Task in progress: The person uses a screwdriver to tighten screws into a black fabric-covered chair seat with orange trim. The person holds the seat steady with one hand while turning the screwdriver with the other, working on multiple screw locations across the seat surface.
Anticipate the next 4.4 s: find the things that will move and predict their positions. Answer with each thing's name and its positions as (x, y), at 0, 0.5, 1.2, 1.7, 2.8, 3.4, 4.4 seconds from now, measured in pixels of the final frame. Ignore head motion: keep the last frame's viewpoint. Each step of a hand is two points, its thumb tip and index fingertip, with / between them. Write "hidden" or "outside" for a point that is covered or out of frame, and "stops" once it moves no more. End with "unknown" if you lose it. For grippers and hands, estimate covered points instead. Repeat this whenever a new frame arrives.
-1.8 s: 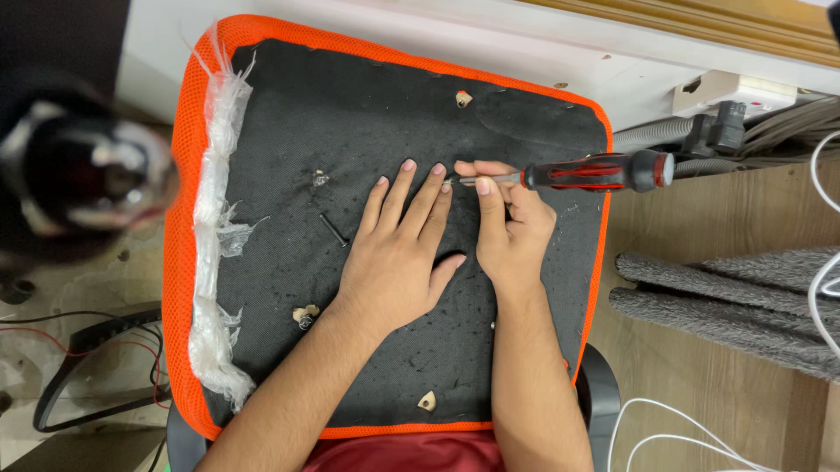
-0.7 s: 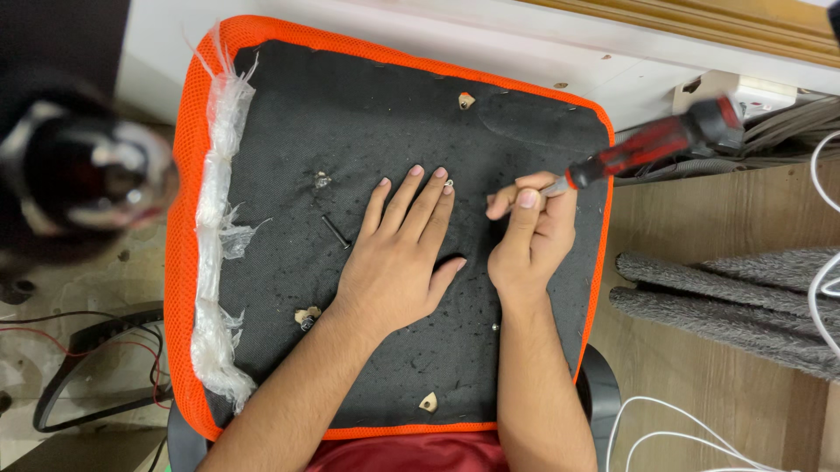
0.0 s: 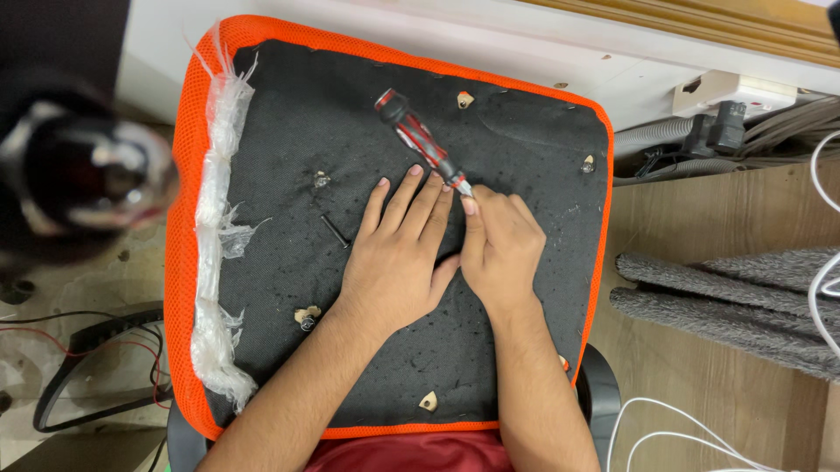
red and black screwdriver: (428, 148) (462, 141) (436, 177) (442, 174) (542, 286) (507, 230) (515, 201)
left hand: (459, 259)/(445, 191) (460, 259)/(445, 187) (458, 259)/(441, 199) (461, 257)/(442, 191) (449, 238)/(439, 211) (449, 245)/(440, 190) (452, 248)/(442, 187)
right hand: (469, 196)/(469, 193) (494, 200)/(487, 192) (471, 224)/(474, 220) (475, 221)/(476, 221) (484, 231)/(481, 222) (453, 197)/(446, 190) (463, 189)/(452, 173)

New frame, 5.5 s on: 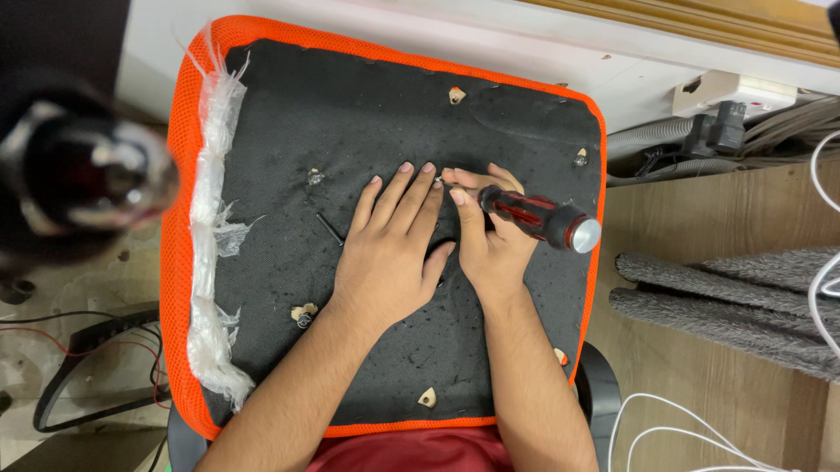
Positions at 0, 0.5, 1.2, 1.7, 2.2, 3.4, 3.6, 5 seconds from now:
red and black screwdriver: (525, 211) (557, 195) (553, 210) (550, 214) (506, 183) (481, 175) (489, 172) (487, 122)
left hand: (447, 245)/(435, 188) (449, 248)/(437, 189) (446, 247)/(441, 190) (448, 248)/(443, 189) (447, 244)/(441, 188) (446, 249)/(439, 189) (447, 252)/(437, 188) (442, 198)/(442, 174)
right hand: (456, 189)/(452, 182) (470, 183)/(461, 177) (472, 188)/(466, 180) (468, 186)/(465, 180) (451, 177)/(448, 180) (446, 178)/(440, 182) (446, 178)/(447, 192) (474, 186)/(469, 176)

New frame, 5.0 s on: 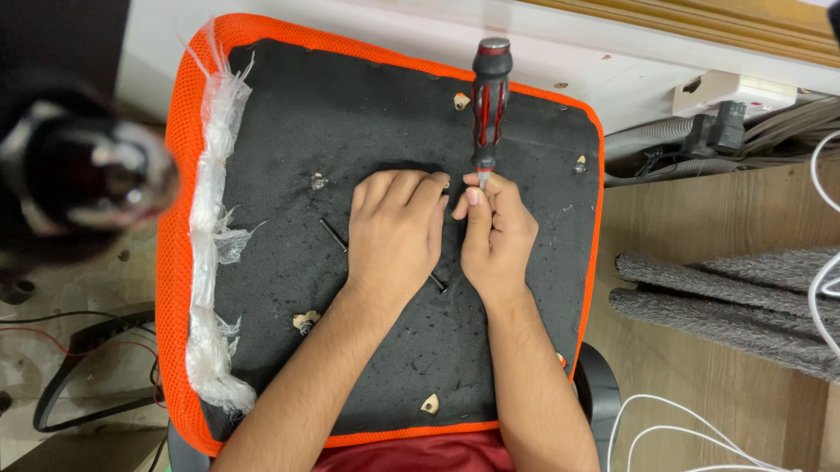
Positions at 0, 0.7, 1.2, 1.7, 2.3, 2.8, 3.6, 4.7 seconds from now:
red and black screwdriver: (488, 125) (453, 119) (456, 109) (560, 170) (509, 227) (520, 202) (508, 214) (522, 200)
left hand: (442, 200)/(442, 177) (439, 186)/(431, 190) (441, 189)/(435, 185) (443, 189)/(438, 181) (440, 191)/(438, 183) (444, 191)/(440, 179) stops
right hand: (475, 188)/(470, 179) (455, 185)/(451, 190) (463, 167)/(455, 182) (477, 186)/(478, 182) (455, 199)/(458, 187) (460, 186)/(459, 186) (451, 189)/(450, 182) (480, 198)/(490, 173)

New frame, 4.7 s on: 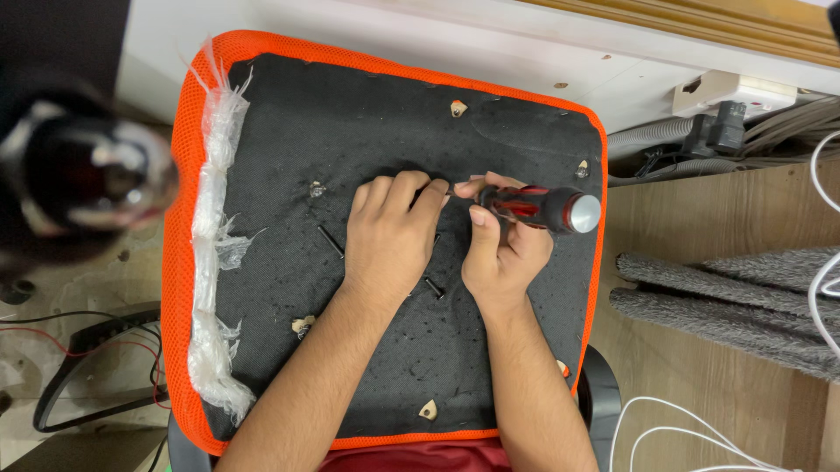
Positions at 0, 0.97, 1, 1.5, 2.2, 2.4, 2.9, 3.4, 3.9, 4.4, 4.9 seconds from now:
red and black screwdriver: (520, 205) (519, 215) (519, 215) (522, 220) (525, 213) (512, 224) (524, 216) (522, 202) (516, 207) stops
right hand: (478, 203)/(488, 178) (477, 213)/(483, 176) (474, 210)/(480, 178) (481, 221)/(490, 177) (477, 207)/(485, 180) (459, 217)/(490, 196) (469, 206)/(478, 183) (485, 205)/(486, 162) (476, 213)/(488, 166) (459, 202)/(477, 179) (459, 203)/(474, 181)

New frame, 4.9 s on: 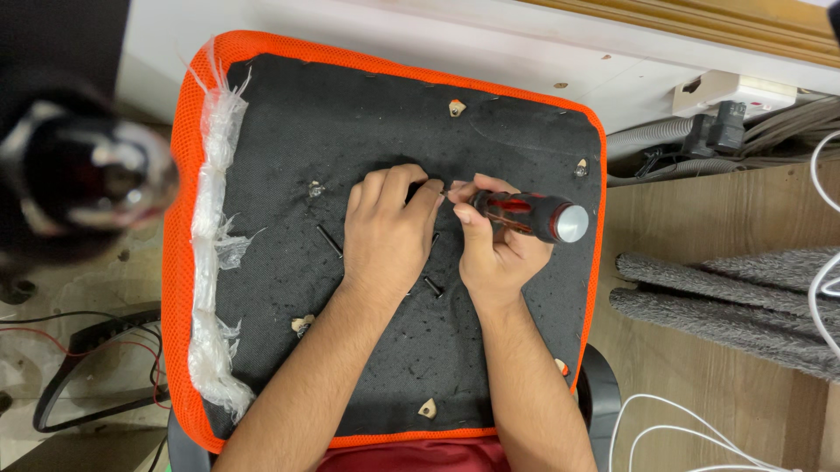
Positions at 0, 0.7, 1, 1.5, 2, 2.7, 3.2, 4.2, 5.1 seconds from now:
red and black screwdriver: (512, 210) (517, 208) (528, 218) (529, 207) (512, 207) (516, 218) (506, 225) (526, 210) (516, 216)
right hand: (459, 203)/(474, 181) (468, 202)/(484, 184) (484, 221)/(497, 171) (471, 200)/(491, 177) (478, 209)/(476, 176) (472, 212)/(475, 174) (460, 215)/(486, 173) (559, 175)/(531, 198) (533, 185)/(510, 214)

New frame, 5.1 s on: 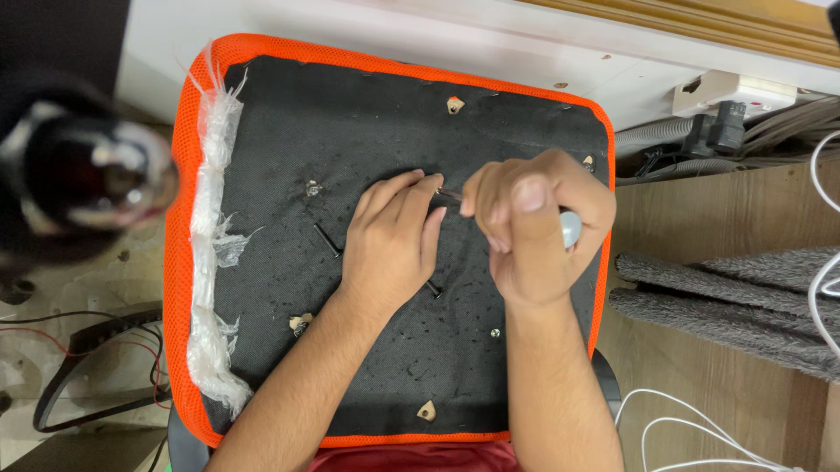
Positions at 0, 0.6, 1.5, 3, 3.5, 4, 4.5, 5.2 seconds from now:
red and black screwdriver: (514, 214) (519, 207) (527, 191) (535, 188) (520, 193) (525, 202) stops
right hand: (531, 183)/(509, 213) (532, 160)/(513, 212) (535, 133)/(521, 186) (521, 133)/(512, 161) (526, 168)/(509, 169) (582, 144)/(548, 170) (588, 148)/(542, 184) (614, 163)/(532, 190)

